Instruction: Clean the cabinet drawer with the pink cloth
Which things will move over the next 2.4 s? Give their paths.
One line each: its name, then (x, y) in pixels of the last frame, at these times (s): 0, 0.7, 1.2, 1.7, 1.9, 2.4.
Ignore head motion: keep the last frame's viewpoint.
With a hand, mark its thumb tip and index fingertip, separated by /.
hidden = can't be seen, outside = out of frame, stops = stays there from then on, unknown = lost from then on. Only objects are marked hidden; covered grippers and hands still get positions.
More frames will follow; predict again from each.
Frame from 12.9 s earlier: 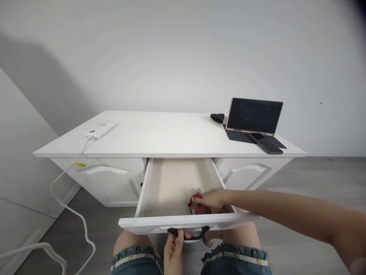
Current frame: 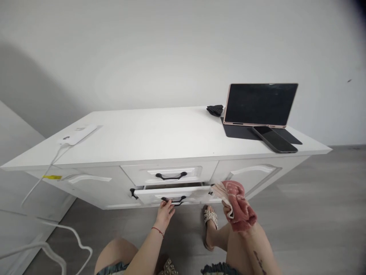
pink patterned cloth: hidden (208, 221) (175, 271) outside outside outside
left hand: (172, 200)/(166, 203) (178, 212)/(187, 214) (163, 272)/(161, 252) (158, 264)/(150, 242) (168, 268)/(179, 260) (183, 273)/(186, 265)

